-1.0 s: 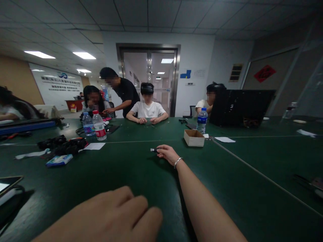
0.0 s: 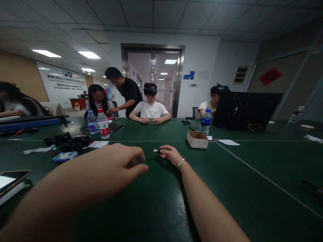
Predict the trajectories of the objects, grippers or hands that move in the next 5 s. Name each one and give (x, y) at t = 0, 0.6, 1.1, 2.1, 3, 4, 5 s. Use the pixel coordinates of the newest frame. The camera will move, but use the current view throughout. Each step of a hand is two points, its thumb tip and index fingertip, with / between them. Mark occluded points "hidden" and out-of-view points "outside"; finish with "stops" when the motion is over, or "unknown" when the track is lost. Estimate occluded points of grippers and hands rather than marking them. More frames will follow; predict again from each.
left hand: (139, 155)/(133, 154) (156, 150)/(156, 153) (156, 150)/(155, 150) (156, 151)/(154, 149) (154, 149)/(156, 151) (154, 151)/(155, 148) (155, 150)/(154, 148)

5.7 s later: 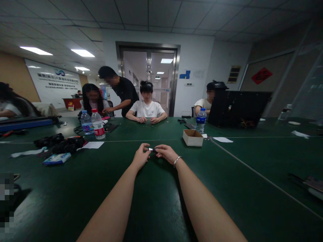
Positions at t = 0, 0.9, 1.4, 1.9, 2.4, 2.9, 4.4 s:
left hand: (150, 151)/(150, 146) (151, 147)/(150, 155) (152, 153)/(150, 148) stops

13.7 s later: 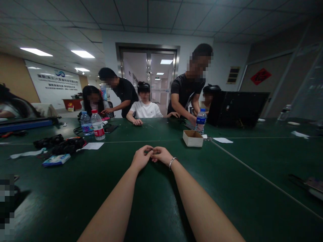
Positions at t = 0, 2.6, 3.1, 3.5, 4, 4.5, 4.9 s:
small black and silver USB flash drive: (152, 151) hidden (116, 178) (144, 154) (151, 151) stops

